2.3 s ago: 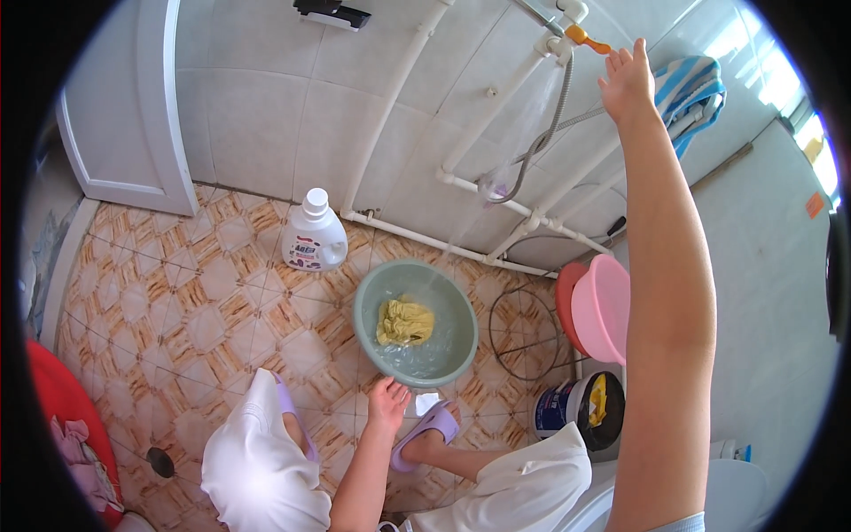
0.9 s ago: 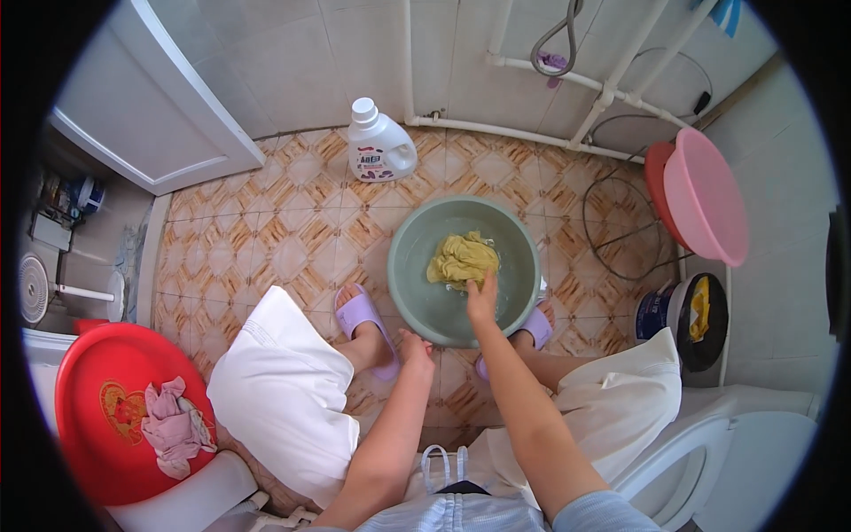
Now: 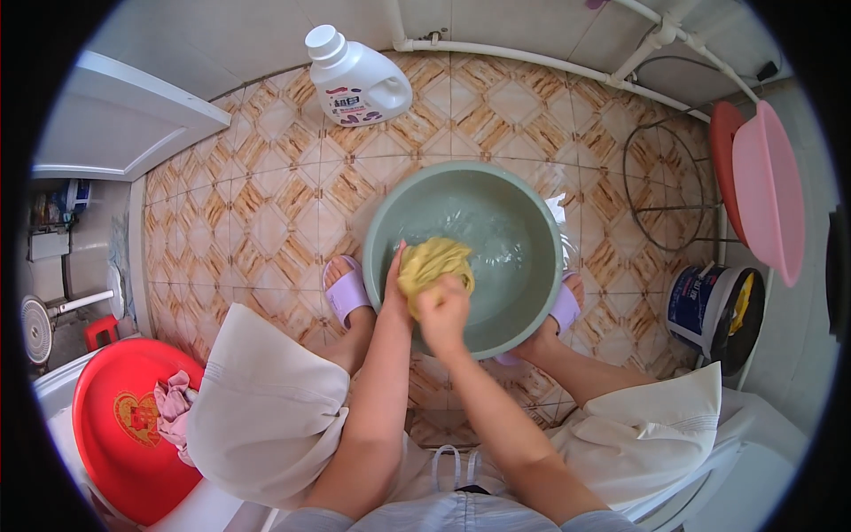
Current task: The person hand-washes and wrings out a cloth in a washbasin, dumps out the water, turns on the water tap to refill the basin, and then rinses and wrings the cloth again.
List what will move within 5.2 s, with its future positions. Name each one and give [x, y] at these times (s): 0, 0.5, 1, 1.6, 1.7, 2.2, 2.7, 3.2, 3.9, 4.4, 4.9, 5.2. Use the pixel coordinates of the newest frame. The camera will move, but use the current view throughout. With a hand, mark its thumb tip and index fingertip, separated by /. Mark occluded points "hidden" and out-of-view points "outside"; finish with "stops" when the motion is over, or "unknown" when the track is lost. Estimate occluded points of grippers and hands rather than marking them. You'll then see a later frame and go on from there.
yellow cloth: [433, 269] [480, 256] [464, 246] [453, 246] [447, 253] [434, 280] [465, 254] [442, 247] [456, 281] [481, 296] [482, 255] [464, 232]
left hand: [403, 243]/[436, 244] [436, 252]/[442, 250] [434, 282]/[415, 258] [438, 281]/[417, 269] [441, 271]/[438, 276] [433, 266]/[448, 259] [414, 266]/[409, 241] [426, 273]/[421, 270] [416, 261]/[427, 265] [453, 295]/[443, 296] [399, 262]/[395, 239] [367, 250]/[372, 248]
right hand: [432, 285]/[438, 289] [542, 248]/[530, 257] [470, 258]/[486, 224] [473, 234]/[493, 212] [468, 245]/[486, 224] [442, 282]/[456, 272] [544, 266]/[559, 249] [462, 278]/[465, 251] [470, 266]/[459, 265] [516, 290]/[515, 288] [597, 245]/[588, 219] [555, 242]/[561, 220]

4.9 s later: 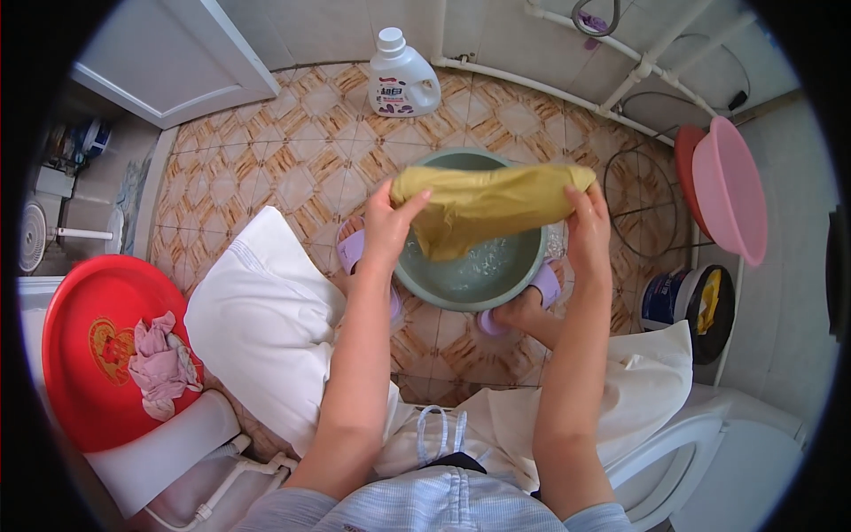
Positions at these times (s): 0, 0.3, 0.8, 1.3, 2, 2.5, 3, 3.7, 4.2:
yellow cloth: [485, 202] [469, 197] [466, 246] [486, 195] [458, 225] [459, 237] [454, 235] [450, 241] [459, 237]
left hand: [425, 189]/[422, 178] [391, 197]/[393, 200] [404, 235]/[390, 231] [387, 174]/[385, 164] [454, 255]/[447, 225] [456, 250]/[445, 238] [438, 241]/[434, 244] [430, 238]/[447, 236] [435, 237]/[425, 229]
right hand: [571, 189]/[565, 176] [541, 205]/[546, 193] [539, 274]/[541, 269] [588, 182]/[592, 176] [464, 251]/[475, 224] [460, 246]/[471, 235] [480, 245]/[508, 227] [432, 235]/[446, 232] [507, 233]/[520, 228]

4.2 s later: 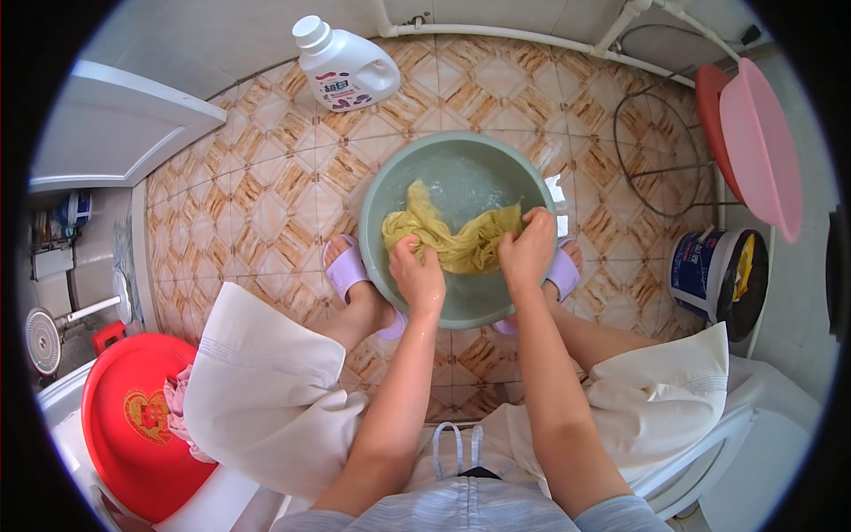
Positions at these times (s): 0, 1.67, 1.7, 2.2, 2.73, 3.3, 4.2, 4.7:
yellow cloth: [455, 239] [437, 258] [436, 260] [417, 259] [455, 248] [488, 213] [457, 213] [459, 233]
left hand: [427, 246]/[416, 236] [398, 271]/[396, 264] [397, 273]/[392, 266] [362, 284]/[345, 286] [392, 243]/[391, 240] [150, 128]/[208, 69] [432, 272]/[430, 255] [479, 274]/[484, 272]
right hand: [510, 225]/[524, 216] [472, 269]/[483, 247] [471, 271]/[482, 247] [484, 259]/[482, 237] [560, 233]/[542, 228] unknown

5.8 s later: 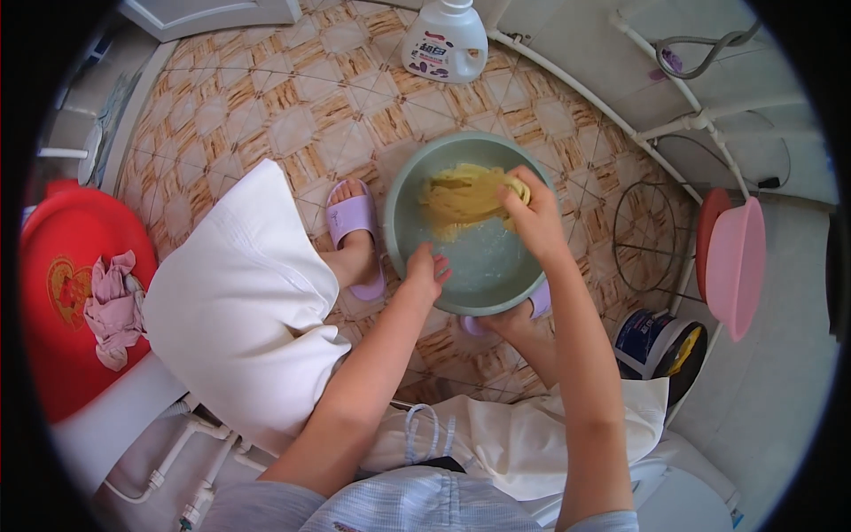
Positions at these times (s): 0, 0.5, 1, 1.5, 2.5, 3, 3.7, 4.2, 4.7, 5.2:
yellow cloth: [468, 197] [456, 214] [452, 201] [461, 215] [464, 217] [445, 242] [460, 230] [444, 211] [438, 211] [459, 237]
left hand: [431, 244]/[432, 248] [431, 242]/[434, 250] [432, 216]/[445, 227] [440, 235]/[447, 229] [448, 266]/[442, 254] [417, 213]/[440, 217] [425, 207]/[424, 204] [439, 257]/[424, 233] [411, 210]/[428, 221] [442, 224]/[451, 224]
right hand: [504, 190]/[508, 190] [461, 252]/[476, 222] [459, 234]/[467, 236] [460, 222]/[468, 226] [457, 241]/[467, 221] [424, 264]/[435, 216] [513, 226]/[519, 229] [449, 227]/[459, 204] [447, 229]/[453, 225] [494, 209]/[494, 210]

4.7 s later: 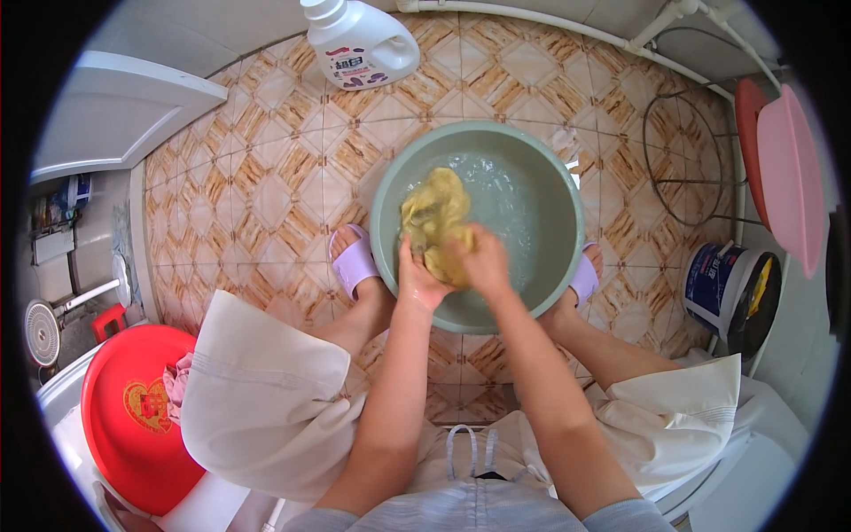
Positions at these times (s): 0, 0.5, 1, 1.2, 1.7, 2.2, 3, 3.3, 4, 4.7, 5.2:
yellow cloth: [437, 223] [466, 249] [443, 267] [466, 244] [484, 202] [470, 217] [442, 244] [478, 227] [462, 224] [473, 268] [482, 255]
left hand: [408, 235]/[436, 233] [444, 239]/[456, 232] [433, 235]/[455, 233] [420, 233]/[431, 229] [474, 267]/[436, 247] [441, 248]/[448, 256] [438, 233]/[448, 227] [436, 228]/[441, 225] [451, 255]/[434, 257] [438, 230]/[473, 220] [454, 233]/[477, 221]
right hand: [451, 243]/[460, 233] [489, 206]/[493, 205] [440, 227]/[453, 227] [521, 192]/[520, 197] [474, 248]/[478, 222] [479, 231]/[506, 212] [440, 232]/[459, 217] [529, 203]/[543, 200] [494, 235]/[510, 180] [477, 274]/[477, 234] [499, 310]/[497, 256]

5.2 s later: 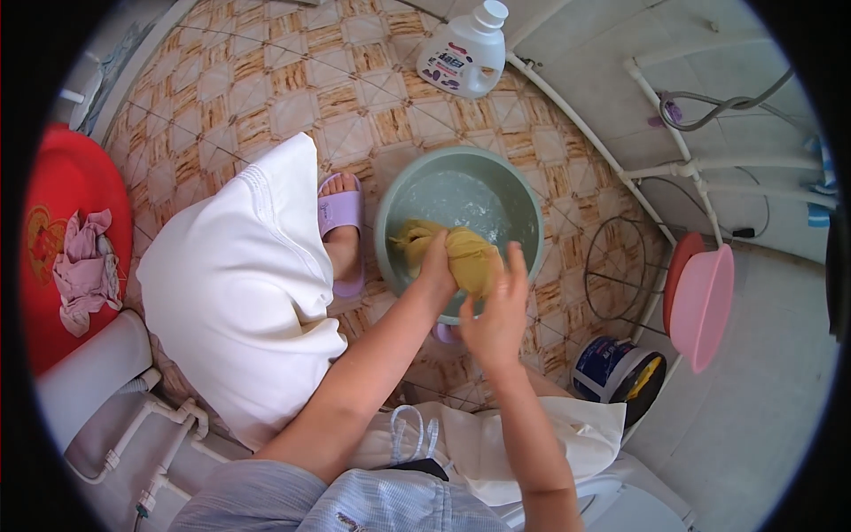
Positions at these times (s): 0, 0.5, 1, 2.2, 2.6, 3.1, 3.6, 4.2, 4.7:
yellow cloth: [461, 255] [455, 246] [464, 254] [466, 251] [466, 270] [481, 283] [461, 276] [479, 287] [463, 303]
left hand: [448, 229]/[472, 229] [467, 234]/[470, 235] [462, 222]/[480, 232] [478, 241]/[480, 242] [479, 237]/[481, 248] [481, 244]/[504, 266] [472, 305]/[446, 265] [486, 260]/[497, 266] [494, 291]/[491, 283]
right hand: [477, 294]/[497, 253] [473, 290]/[482, 255] [467, 283]/[458, 260] [462, 302]/[460, 286] [486, 281]/[467, 280] [523, 241]/[503, 220] [465, 249]/[477, 245] [543, 250]/[525, 222] [513, 218]/[504, 238]

